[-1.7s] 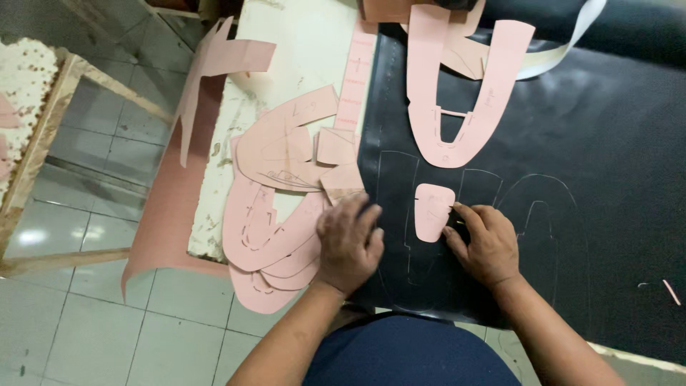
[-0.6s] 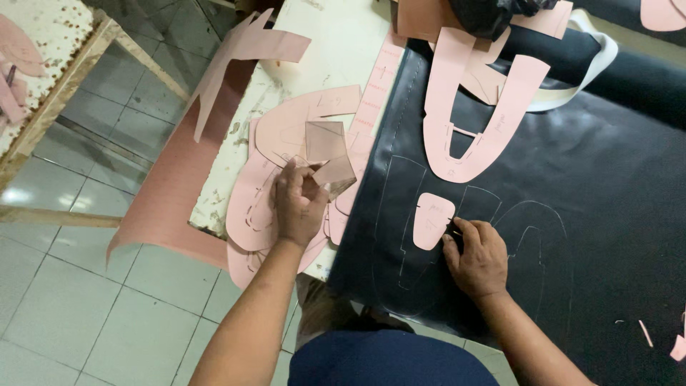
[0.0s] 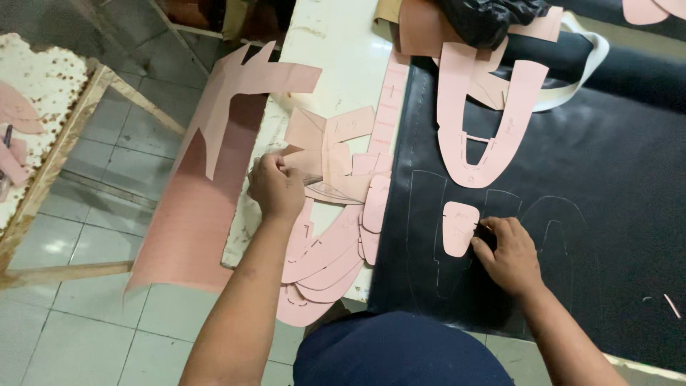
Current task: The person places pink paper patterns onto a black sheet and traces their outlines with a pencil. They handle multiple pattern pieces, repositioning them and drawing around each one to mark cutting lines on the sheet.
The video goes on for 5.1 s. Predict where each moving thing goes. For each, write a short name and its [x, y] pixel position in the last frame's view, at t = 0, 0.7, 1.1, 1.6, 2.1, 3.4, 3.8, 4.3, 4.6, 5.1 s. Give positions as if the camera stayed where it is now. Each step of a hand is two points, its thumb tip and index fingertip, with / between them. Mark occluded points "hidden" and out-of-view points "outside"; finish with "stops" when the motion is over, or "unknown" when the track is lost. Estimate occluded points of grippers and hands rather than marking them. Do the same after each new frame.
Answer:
bunch of pale pink pattern pieces with pencil lines: [322, 152] [266, 108] [346, 73] stops
stack of pink U-shaped patterns: [316, 257] [316, 257] [316, 257] [316, 257] [321, 247] [277, 217] [269, 224] [270, 233] [275, 236] [287, 236]
thin yellowish marking pencil: hidden hidden hidden hidden hidden [359, 216] [356, 219] [348, 230] stops
left hand: [292, 165]/[282, 159] [244, 151]/[229, 131] [311, 114]/[290, 86] [265, 257]/[230, 263] [301, 265]/[314, 252] [260, 273]/[272, 250] [253, 276]/[260, 261] [251, 275]/[250, 258] [254, 272]/[242, 257] [268, 273]/[242, 263]
right hand: [473, 238]/[484, 220] [471, 233]/[485, 217] [471, 233]/[486, 218] [472, 235]/[486, 220] [471, 234]/[485, 219] [361, 231]/[360, 207] [360, 230]/[359, 211] [360, 230]/[359, 222] [355, 233]/[357, 225] [349, 241]/[350, 232]

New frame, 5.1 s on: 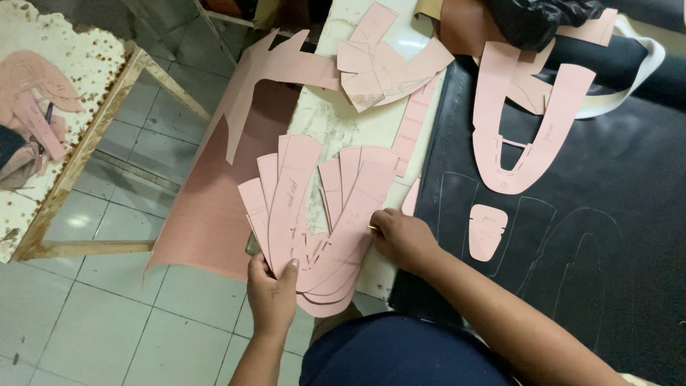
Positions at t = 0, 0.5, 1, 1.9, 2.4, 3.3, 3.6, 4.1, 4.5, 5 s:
stack of pink U-shaped patterns: [315, 227] [329, 224] [331, 213] stops
narrow pink hourglass-shaped pattern strip: [411, 198] [416, 245] [451, 262] [567, 290] [567, 300] [563, 312] stops
thin yellowish marking pencil: [373, 227] hidden hidden hidden [562, 325] [556, 341] [560, 340] [631, 319] [623, 321] [623, 320]
left hand: [294, 263]/[268, 250] [345, 260]/[341, 247] [447, 295]/[436, 286] [426, 244]/[425, 233] [422, 242]/[420, 231] [424, 242]/[422, 230] [426, 242]/[425, 229] [533, 331]/[544, 304] [530, 329]/[540, 301] [536, 338]/[538, 310]
right hand: [375, 237]/[376, 228] [443, 217]/[442, 214] [449, 279]/[445, 277] [568, 312]/[563, 305] [555, 326]/[558, 303] [544, 336]/[550, 317] [548, 335]/[554, 316] [618, 318]/[628, 309] [609, 321]/[624, 311] [609, 321]/[623, 310]

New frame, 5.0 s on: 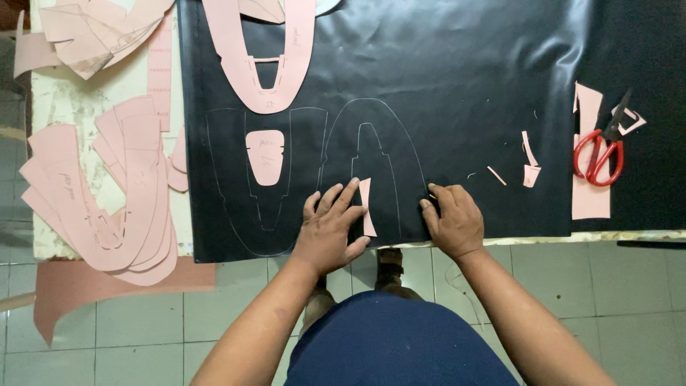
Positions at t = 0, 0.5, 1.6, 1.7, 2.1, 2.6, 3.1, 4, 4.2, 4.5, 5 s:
left hand: [365, 240]/[361, 214] [368, 246]/[367, 205] [370, 243]/[361, 186] [370, 242]/[365, 198] [357, 228]/[364, 205] [368, 238]/[367, 205] [366, 235]/[363, 204] [363, 230]/[362, 204] [362, 230]/[362, 204] [364, 229]/[362, 204] [368, 231]/[364, 202]

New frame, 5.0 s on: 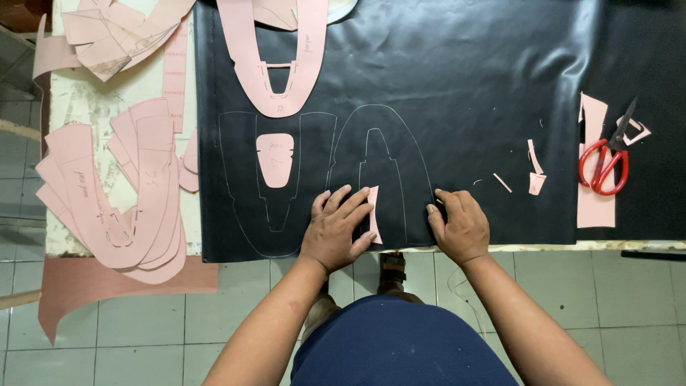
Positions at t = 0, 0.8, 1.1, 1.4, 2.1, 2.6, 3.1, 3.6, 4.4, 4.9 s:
thin yellowish marking pencil: [439, 200] [439, 201] [439, 202] [439, 200] [439, 201] [422, 207] [406, 212] [389, 217] stops
left hand: [374, 236]/[370, 206] [372, 234]/[370, 210] [371, 238]/[370, 207] [373, 243]/[371, 208] [374, 244]/[371, 208] [371, 243]/[370, 207] [368, 234]/[368, 209] [362, 226]/[370, 207] [369, 235]/[367, 203] [367, 232]/[367, 204]
right hand: [430, 206]/[437, 192] [430, 206]/[437, 193] [430, 206]/[437, 193] [430, 206]/[437, 193] [430, 207]/[437, 194] outside unknown

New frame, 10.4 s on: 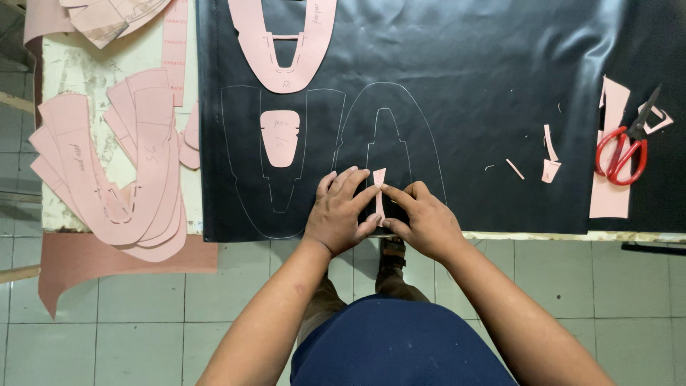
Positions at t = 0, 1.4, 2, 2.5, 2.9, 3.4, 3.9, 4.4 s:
thin yellowish marking pencil: [394, 202] [385, 171] [389, 174] [379, 182] [374, 178] [376, 161] [380, 158] [391, 161]
left hand: [377, 216]/[376, 186] [372, 217]/[380, 195] [367, 216]/[380, 194] [372, 216]/[379, 191] [371, 215]/[379, 193] [373, 215]/[379, 196] [374, 207]/[378, 192] [376, 209]/[375, 201]
right hand: [383, 224]/[384, 187] [389, 173]/[388, 171] [395, 181]/[390, 175] [381, 181]/[381, 176] [374, 180]/[376, 177] [376, 163]/[377, 161] [381, 163]/[381, 159] [392, 165]/[393, 159]

